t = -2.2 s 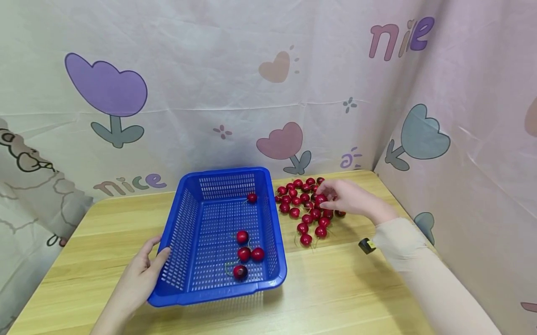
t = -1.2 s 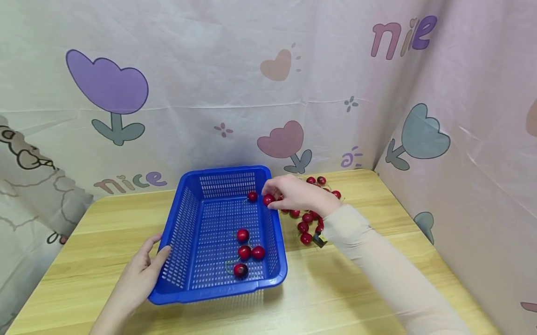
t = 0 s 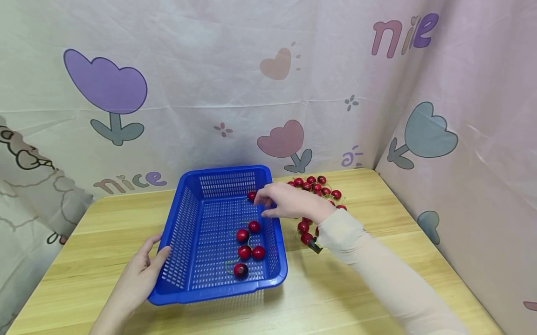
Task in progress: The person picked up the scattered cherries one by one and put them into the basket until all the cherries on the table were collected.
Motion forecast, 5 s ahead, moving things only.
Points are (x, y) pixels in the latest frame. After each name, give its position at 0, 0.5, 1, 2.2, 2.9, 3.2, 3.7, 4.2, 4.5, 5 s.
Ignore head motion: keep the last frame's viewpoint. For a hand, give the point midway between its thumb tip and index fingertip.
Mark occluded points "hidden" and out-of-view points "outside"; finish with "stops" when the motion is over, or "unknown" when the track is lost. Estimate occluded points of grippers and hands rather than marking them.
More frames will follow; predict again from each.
dark red cherry: (341, 208) (341, 208) (341, 208) (341, 208) (342, 213) (342, 213) (332, 203) (311, 194) (295, 191) (263, 194)
right hand: (253, 212) (267, 208) (287, 206) (332, 211) (335, 216) (335, 216) (325, 207) (303, 198) (285, 194) (252, 201)

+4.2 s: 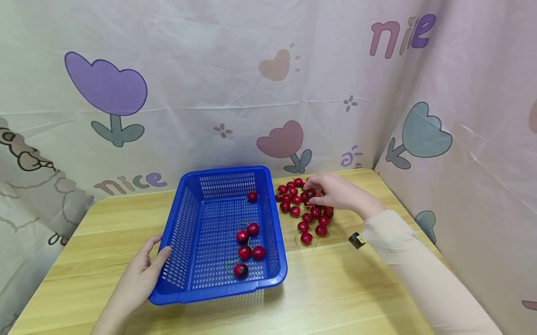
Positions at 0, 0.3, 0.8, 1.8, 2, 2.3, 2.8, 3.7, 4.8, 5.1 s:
dark red cherry: (310, 194) (294, 191) (262, 194) (240, 200) stops
right hand: (303, 198) (284, 194) (252, 201) (246, 208) (249, 207) (254, 205) (268, 200) (316, 192) (331, 198) (332, 198)

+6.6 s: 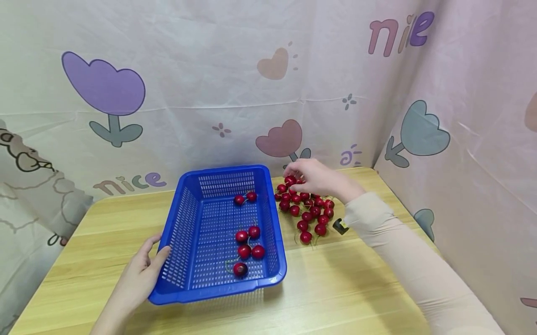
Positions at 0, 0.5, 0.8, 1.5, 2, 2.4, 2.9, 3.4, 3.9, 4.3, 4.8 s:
red cherry: (290, 181) (264, 190) (258, 194) (255, 208) stops
right hand: (282, 183) (254, 195) (248, 200) (248, 203) (259, 196) (273, 190) (298, 188) (319, 194) (325, 199) stops

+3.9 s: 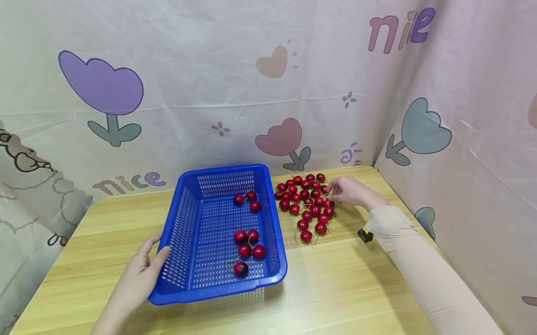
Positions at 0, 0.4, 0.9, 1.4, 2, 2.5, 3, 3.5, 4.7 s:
pair of red cherries: (329, 204) (329, 204) (329, 203) (321, 191) (300, 183) (267, 188) (244, 203) (239, 223) (239, 223)
right hand: (325, 198) (328, 199) (328, 196) (323, 184) (299, 173) (264, 178) (239, 194) (234, 202) (277, 184)

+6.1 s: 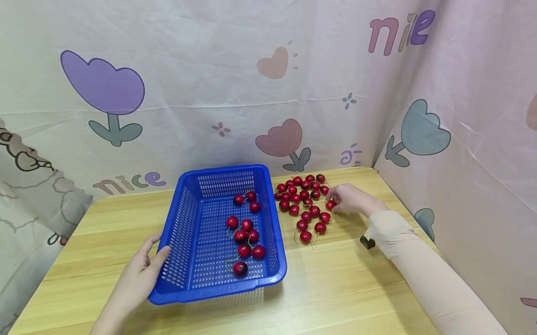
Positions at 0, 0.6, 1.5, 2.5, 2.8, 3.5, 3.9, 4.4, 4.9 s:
red cherry: (331, 205) (331, 205) (328, 191) (281, 175) (263, 181) (254, 215) stops
right hand: (326, 208) (326, 209) (325, 195) (275, 179) (255, 185) (243, 197) (248, 194) (257, 188) (271, 184)

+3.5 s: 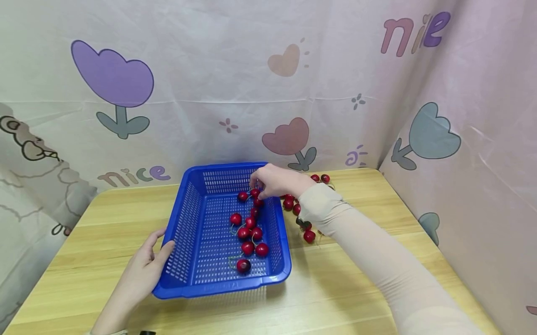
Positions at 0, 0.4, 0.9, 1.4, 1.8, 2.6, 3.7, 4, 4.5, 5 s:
red cherry: (329, 218) (329, 218) (329, 218) (329, 218) (329, 218) (329, 218) (330, 217) (330, 217) (331, 210) (328, 199)
right hand: (249, 195) (254, 192) (263, 186) (277, 182) (291, 184) (312, 201) (324, 220) (324, 221) (325, 213) (323, 201)

